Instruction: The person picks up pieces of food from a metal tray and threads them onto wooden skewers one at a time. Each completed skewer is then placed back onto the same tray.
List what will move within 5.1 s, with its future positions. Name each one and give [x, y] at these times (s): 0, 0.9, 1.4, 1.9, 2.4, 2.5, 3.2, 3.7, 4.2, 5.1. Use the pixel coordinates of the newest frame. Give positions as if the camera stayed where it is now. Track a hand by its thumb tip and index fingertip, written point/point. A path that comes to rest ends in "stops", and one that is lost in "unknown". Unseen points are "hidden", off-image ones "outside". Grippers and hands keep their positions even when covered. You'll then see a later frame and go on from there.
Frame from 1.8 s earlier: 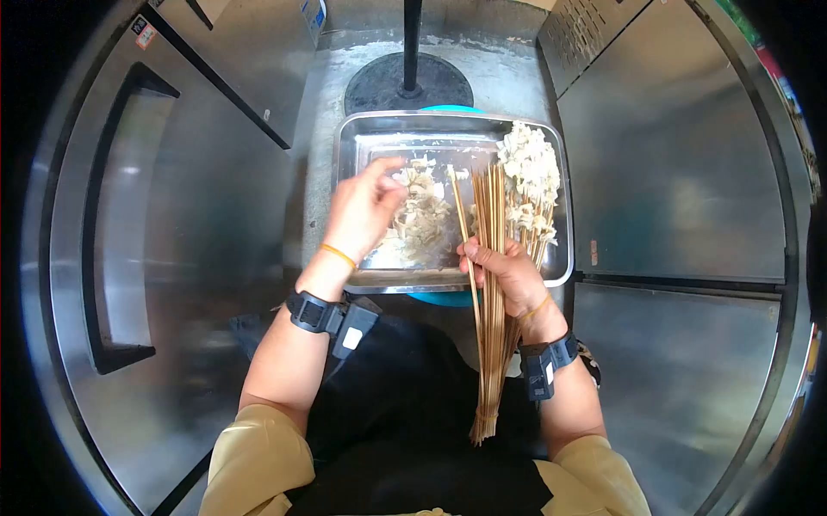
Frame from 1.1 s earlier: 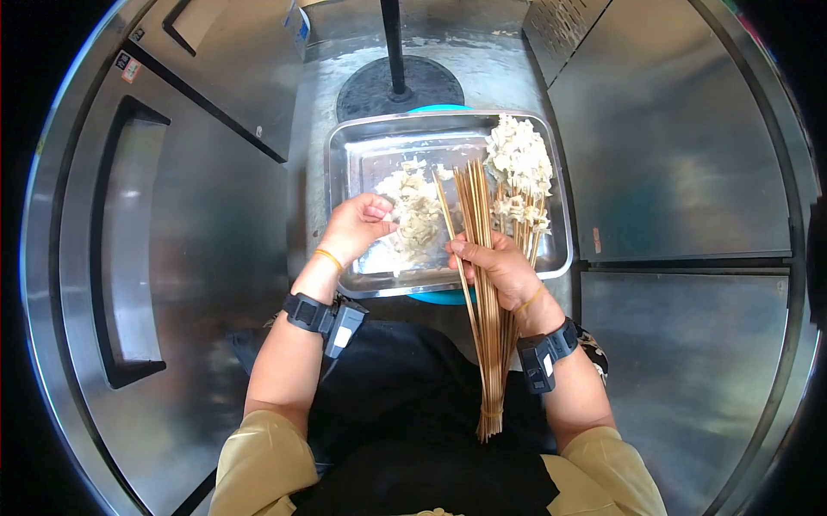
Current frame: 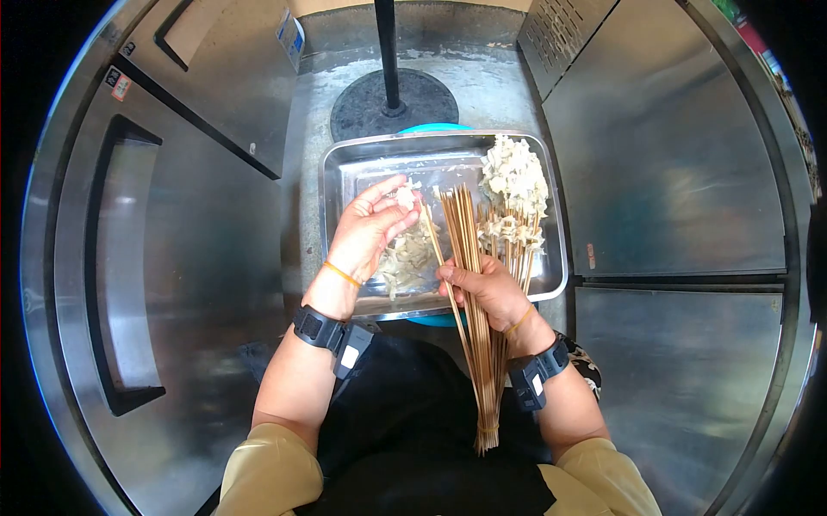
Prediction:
pale food piece: [406, 196] [415, 195] [414, 192] [420, 208] [420, 208] [421, 210] [434, 231] [446, 225] [442, 225] [441, 232]
left hand: [402, 200]/[410, 183] [407, 197]/[411, 186] [413, 194]/[418, 184] [421, 205]/[428, 199] [416, 201]/[425, 197] [415, 203]/[423, 199] [429, 227]/[437, 226] [403, 202]/[402, 190] [416, 225]/[419, 220] [386, 221]/[390, 214]

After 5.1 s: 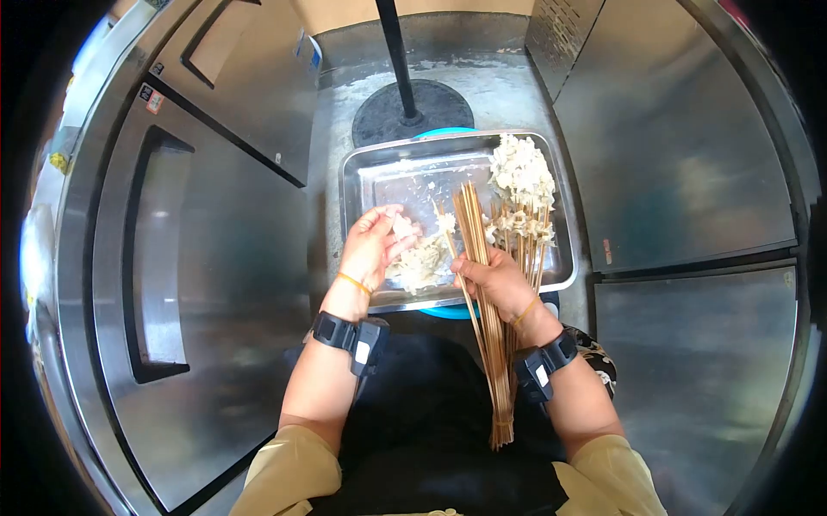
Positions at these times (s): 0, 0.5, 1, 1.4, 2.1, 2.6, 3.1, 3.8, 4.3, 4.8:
pale food piece: [404, 228] [422, 206] [405, 194] [409, 196] [416, 200] [421, 198] [427, 202] [425, 200] [429, 205] [437, 225]
left hand: [397, 216]/[401, 210] [417, 199]/[423, 191] [406, 193]/[409, 181] [405, 224]/[411, 209] [414, 200]/[421, 196] [418, 199]/[426, 189] [426, 204]/[433, 194] [422, 191]/[429, 186] [424, 199]/[429, 199] [432, 218]/[435, 220]

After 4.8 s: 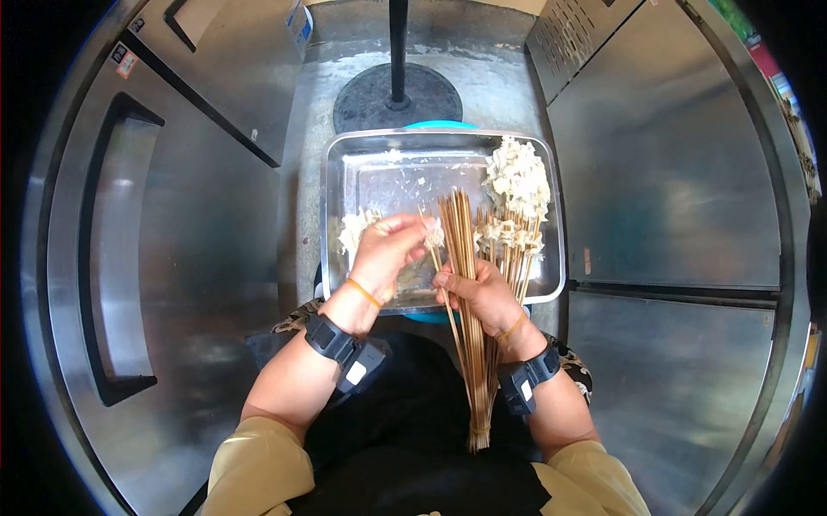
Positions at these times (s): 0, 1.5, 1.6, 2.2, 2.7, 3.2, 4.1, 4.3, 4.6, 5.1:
pale food piece: hidden hidden hidden hidden hidden hidden [401, 187] [410, 189] [410, 191] [429, 208]
left hand: [429, 223]/[430, 225] [437, 212]/[437, 211] [432, 213]/[433, 211] [429, 221]/[428, 200] [355, 220]/[361, 207] [386, 223]/[389, 217] [401, 187]/[400, 182] [409, 190]/[407, 181] [406, 192]/[403, 179] [423, 214]/[418, 195]

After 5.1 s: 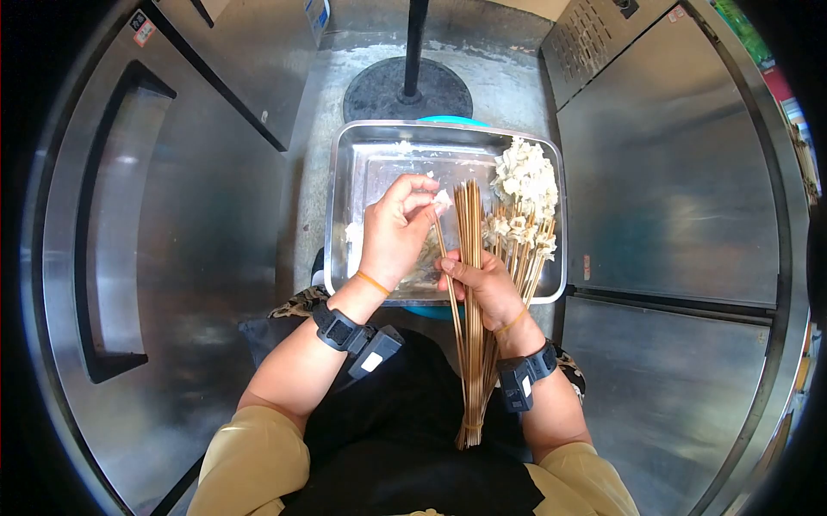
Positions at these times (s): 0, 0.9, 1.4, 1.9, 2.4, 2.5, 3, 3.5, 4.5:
left hand: [435, 205]/[431, 187] [430, 188]/[435, 185] [432, 205]/[435, 204] [445, 217]/[437, 208] [452, 208]/[453, 203] [447, 197]/[453, 202] [448, 208]/[447, 206] [443, 210]/[443, 206] [437, 214]/[435, 190]

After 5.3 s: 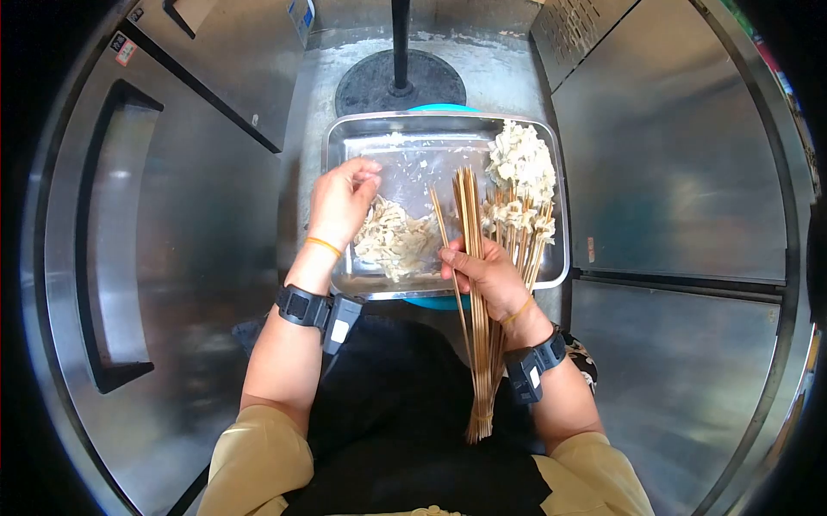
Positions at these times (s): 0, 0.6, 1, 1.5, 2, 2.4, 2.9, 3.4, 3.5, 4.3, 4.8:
pale food piece: hidden [398, 210] [405, 202] [406, 194] [408, 193] [401, 179] [410, 176] [415, 183] [417, 183] [424, 198] [422, 194]
left hand: [378, 187]/[380, 172] [397, 219]/[392, 215] [408, 203]/[408, 193] [401, 185]/[409, 188] [405, 191]/[413, 185] [399, 174]/[406, 171] [414, 179]/[413, 167] [412, 173]/[410, 163] [413, 174]/[412, 165] [422, 189]/[425, 181] [418, 180]/[421, 168]

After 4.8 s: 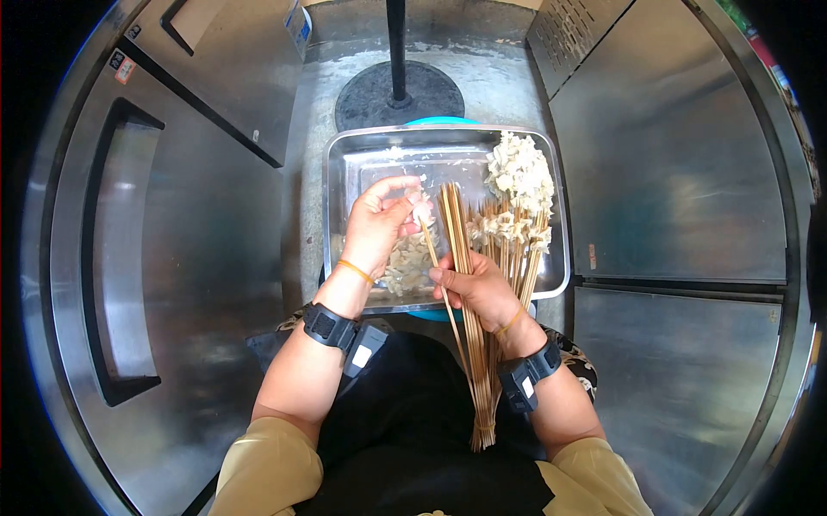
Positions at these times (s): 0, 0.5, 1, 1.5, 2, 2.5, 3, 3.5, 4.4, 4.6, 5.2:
pale food piece: [421, 209] [404, 195] [414, 199] [420, 211] [425, 229] [418, 218] [424, 217] [423, 219] [439, 233] stops
left hand: [416, 196]/[419, 184] [399, 184]/[400, 172] [417, 199]/[419, 187] [417, 196]/[420, 186] [423, 211]/[431, 210] [410, 200]/[417, 191] [420, 204]/[424, 197] [412, 202]/[418, 196] [369, 203]/[368, 196] [382, 217]/[385, 207] [403, 210]/[413, 199]

